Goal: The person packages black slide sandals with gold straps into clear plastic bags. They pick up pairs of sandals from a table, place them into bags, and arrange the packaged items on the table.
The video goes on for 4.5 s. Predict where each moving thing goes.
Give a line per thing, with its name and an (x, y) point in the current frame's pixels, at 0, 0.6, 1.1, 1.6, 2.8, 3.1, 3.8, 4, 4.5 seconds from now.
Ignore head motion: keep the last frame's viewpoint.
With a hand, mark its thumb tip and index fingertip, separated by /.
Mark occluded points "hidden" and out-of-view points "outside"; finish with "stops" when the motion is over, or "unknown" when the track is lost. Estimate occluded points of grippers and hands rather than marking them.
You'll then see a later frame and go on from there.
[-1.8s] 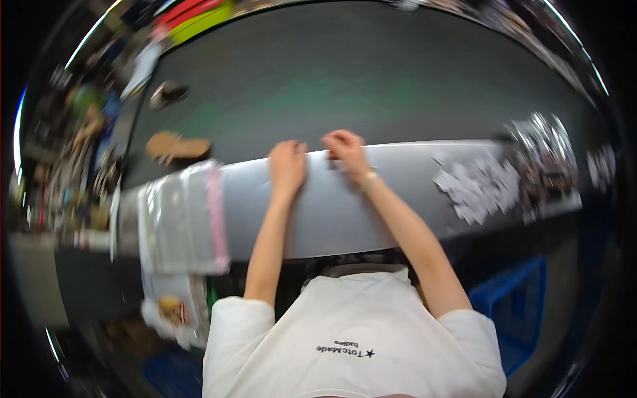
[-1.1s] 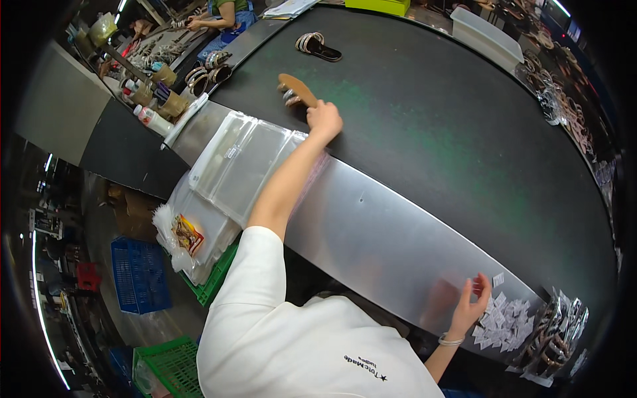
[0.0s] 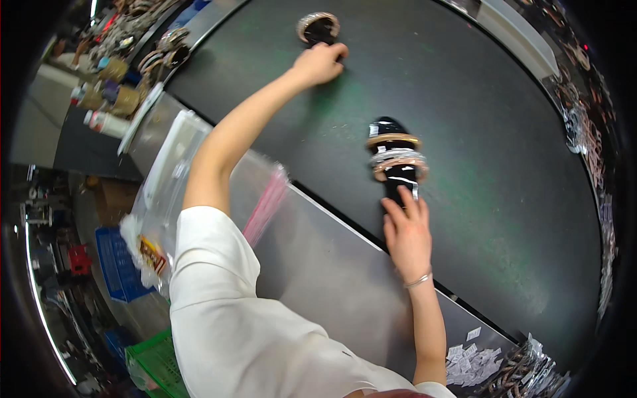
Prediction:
black slide sandal with gold straps: (396, 166) (324, 350) stops
black slide sandal with gold straps: (320, 35) (324, 279) stops
small clear plastic bag: hidden hidden (165, 240) (170, 240) (174, 281) (153, 300) (178, 268) (170, 259) (229, 314)
small clear plastic bag: hidden hidden hidden hidden (172, 284) (150, 305) (177, 270) (174, 252) (238, 305)
small clear plastic bag: hidden hidden (160, 238) (165, 238) (173, 278) (151, 293) (175, 263) (150, 209) (134, 195)
left hand: (338, 64)/(343, 55) (282, 317)/(286, 298) (167, 236)/(157, 225) (161, 234)/(154, 224) (159, 269)/(173, 257) (126, 298)/(141, 272) (140, 229)/(145, 228) (98, 197)/(104, 189) (133, 224)/(133, 220)
right hand: (392, 219)/(389, 202) (283, 294)/(279, 277) (164, 253)/(157, 243) (172, 253)/(171, 250) (180, 301)/(178, 300) (181, 333)/(173, 337) (194, 296)/(197, 290) (209, 269)/(201, 256) (279, 346)/(263, 316)

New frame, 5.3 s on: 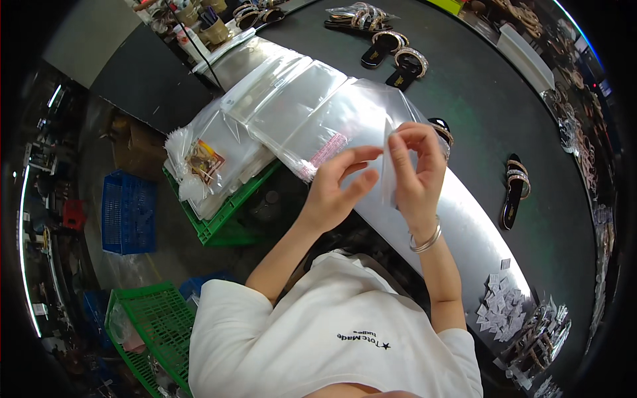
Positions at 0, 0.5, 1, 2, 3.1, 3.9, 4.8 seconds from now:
black slide sandal with gold straps: (436, 149) (436, 149) (436, 149) (436, 149) (427, 225) (465, 216) (459, 212)
small clear plastic bag: (401, 139) (376, 143) (374, 129) (364, 166) (375, 177) (462, 213) (460, 216)
small clear plastic bag: (401, 139) (369, 144) (362, 124) (380, 166) (359, 183) (437, 186) (401, 125)
left hand: (371, 163)/(380, 157) (379, 156)/(377, 163) (338, 139)/(327, 121) (318, 142)/(329, 151) (415, 177)/(416, 179) (388, 178)/(392, 157) (309, 101)/(314, 130)
right hand: (392, 140)/(397, 139) (382, 173)/(387, 173) (413, 154)/(406, 156) (397, 175)/(402, 180) (427, 255)/(434, 236) (466, 243)/(482, 238) (395, 122)/(393, 128)

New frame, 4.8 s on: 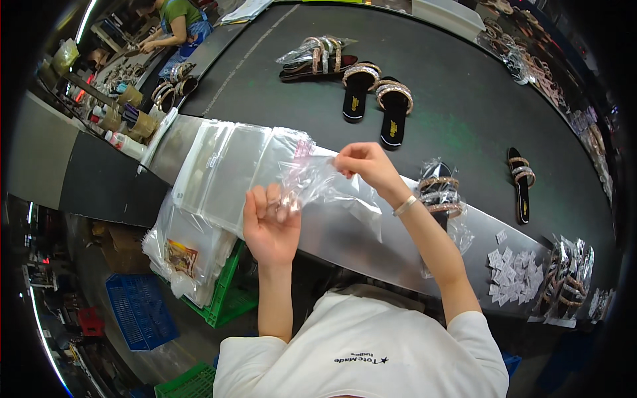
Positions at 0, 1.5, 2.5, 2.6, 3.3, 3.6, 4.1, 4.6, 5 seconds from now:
black slide sandal with gold straps: (521, 184) (521, 184) (521, 184) (521, 184) (538, 195) (495, 206) (458, 219) (463, 213) (342, 136)
black slide sandal with gold straps: (439, 204) (439, 204) (439, 204) (439, 204) (439, 204) (425, 212) (343, 218) (305, 213) (300, 169)
black slide sandal with gold straps: (358, 92) (359, 223) (373, 178) (376, 176) (366, 188) stops
small clear plastic bag: (441, 207) (441, 207) (441, 207) (441, 207) (441, 207) (426, 215) (348, 221) (308, 217) (299, 170)
small clear plastic bag: (323, 187) (344, 201) (373, 179) (372, 174) (367, 189) stops
small white desiccant packet: (501, 237) (501, 237) (501, 237) (501, 237) (501, 237) (500, 236) (499, 234) (446, 242) (338, 190)
left hand: (240, 189)/(256, 214) (386, 258)/(390, 251) (377, 272)/(380, 261) (366, 265)/(369, 252) (407, 231)/(404, 192) (417, 204)/(409, 174) (322, 201)/(323, 181) (286, 210)/(292, 194) (258, 164)/(270, 142)
right hand: (335, 160)/(336, 166) (382, 247)/(377, 229) (392, 223)/(401, 190) (389, 223)/(401, 191) (532, 214)/(541, 206) (502, 237)/(505, 226) (495, 234)/(500, 232) (441, 243)/(450, 235) (334, 197)/(343, 164)

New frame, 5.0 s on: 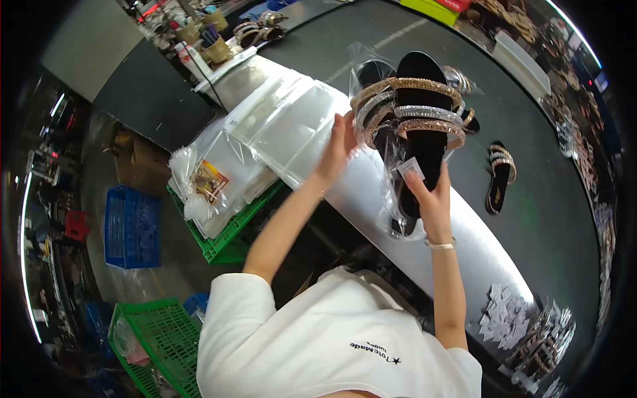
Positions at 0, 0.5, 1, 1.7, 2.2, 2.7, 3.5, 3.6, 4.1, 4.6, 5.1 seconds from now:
black slide sandal with gold straps: (424, 129) (371, 166) (403, 138) (532, 198) (486, 238) (487, 239) (472, 245) (467, 250) (577, 342) (548, 366) (559, 341)
black slide sandal with gold straps: (383, 139) (351, 184) (369, 150) (493, 184) (455, 217) (458, 211) (442, 211) (432, 217) (572, 322) (540, 353) (542, 342)
small clear plastic bag: (383, 139) (349, 186) (370, 152) (492, 186) (454, 218) (457, 212) (443, 212) (433, 217) (573, 324) (542, 352) (542, 347)
large clear self-seal bag: (304, 134) (298, 129) (383, 125) (503, 177) (461, 230) (461, 227) (450, 222) (445, 228) (572, 334) (545, 357) (551, 342)
small white desiccant packet: (411, 170) (378, 183) (431, 199) (506, 225) hidden hidden hidden hidden hidden hidden hidden
left hand: (351, 117)/(364, 105) (311, 103)/(311, 102) (402, 212)/(413, 209) (433, 268)/(456, 241) (439, 251)/(442, 241) (408, 245)/(410, 256) (408, 238)/(410, 236) (417, 230)/(417, 229) (479, 369)/(524, 346) (407, 201)/(415, 182) (421, 190)/(424, 152)
right hand: (408, 174)/(420, 151) (379, 193)/(383, 180) (411, 185)/(412, 175) (503, 227)/(505, 216) (458, 256)/(488, 242) (406, 263)/(413, 262) (465, 291)/(459, 290) (471, 283)/(462, 285) unknown

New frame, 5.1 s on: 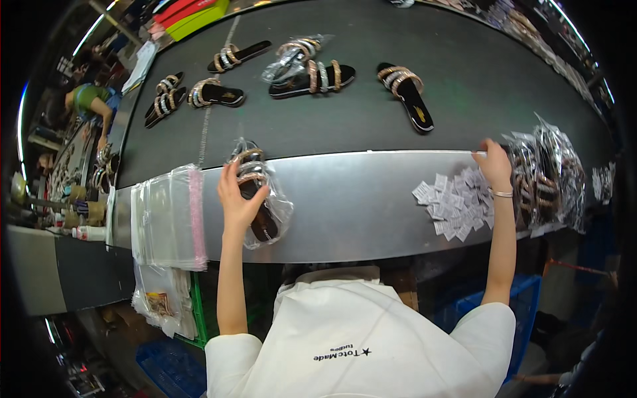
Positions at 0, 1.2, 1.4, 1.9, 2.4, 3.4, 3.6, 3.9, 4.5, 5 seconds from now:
black slide sandal with gold straps: (255, 194) (254, 195) (254, 196) (253, 199) (251, 202) (209, 266) (212, 259) (218, 199) (229, 136) (231, 93)
black slide sandal with gold straps: (405, 96) (405, 96) (405, 96) (426, 95) (367, 86) (207, 233) (201, 229) (230, 163) (260, 117) (254, 93)
small clear plastic bag: (259, 195) (256, 196) (257, 197) (254, 199) (251, 202) (210, 267) (216, 263) (219, 202) (231, 141) (234, 96)
large clear self-seal bag: (171, 219) (171, 219) (171, 219) (171, 219) (171, 219) (149, 208) (144, 202) (205, 143) (204, 105) (207, 90)
small white desiccant packet: hidden (470, 178) (470, 179) (437, 110) (377, 125) (224, 245) (222, 244) (243, 194) (264, 136) (278, 113)
left hand: (264, 189)/(237, 161) (246, 193)/(226, 175) (246, 194)/(226, 176) (241, 196)/(227, 187) (243, 205)/(233, 199) (160, 219)/(161, 217) (181, 216)/(182, 209) (171, 185)/(163, 161) (216, 167)/(228, 156) (241, 182)/(261, 168)
right hand: (475, 156)/(484, 149) (471, 183)/(476, 172) (468, 188)/(475, 176) (432, 113)/(446, 115) (371, 123)/(376, 126) (213, 238)/(230, 229) (215, 236)/(229, 228) (236, 188)/(248, 180) (262, 123)/(260, 141) (271, 100)/(257, 122)

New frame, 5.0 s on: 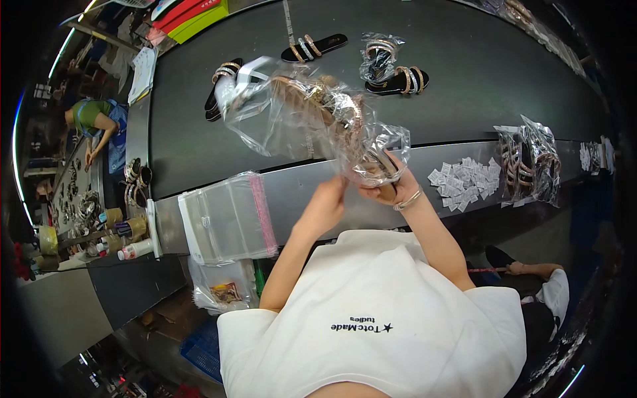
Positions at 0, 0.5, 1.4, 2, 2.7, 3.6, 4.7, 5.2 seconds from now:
black slide sandal with gold straps: (323, 121) (346, 96) (346, 152) (346, 152) (382, 153) (527, 162) (527, 162) hidden
black slide sandal with gold straps: (353, 131) (386, 100) (379, 146) (379, 146) (414, 157) (539, 166) (539, 166) hidden
small clear plastic bag: (326, 124) (346, 99) (346, 154) (346, 154) (381, 153) (532, 166) hidden hidden
large clear self-seal bag: (304, 119) (369, 90) (360, 152) (363, 156) (396, 148) (530, 163) (530, 163) hidden
small white desiccant packet: (366, 143) (378, 127) hidden hidden hidden hidden hidden hidden
left hand: (331, 190)/(345, 178) (348, 201)/(353, 180) (339, 201)/(344, 205) (324, 206)/(327, 199) (369, 179)/(370, 182) (421, 191)/(423, 182) (345, 228)/(354, 188) unknown
right hand: (373, 143)/(360, 156) (379, 125)/(379, 129) (358, 204)/(360, 194) (432, 252)/(427, 245) (421, 175)/(420, 183) (540, 137)/(529, 136) (374, 264)/(362, 263) (405, 382)/(339, 385)

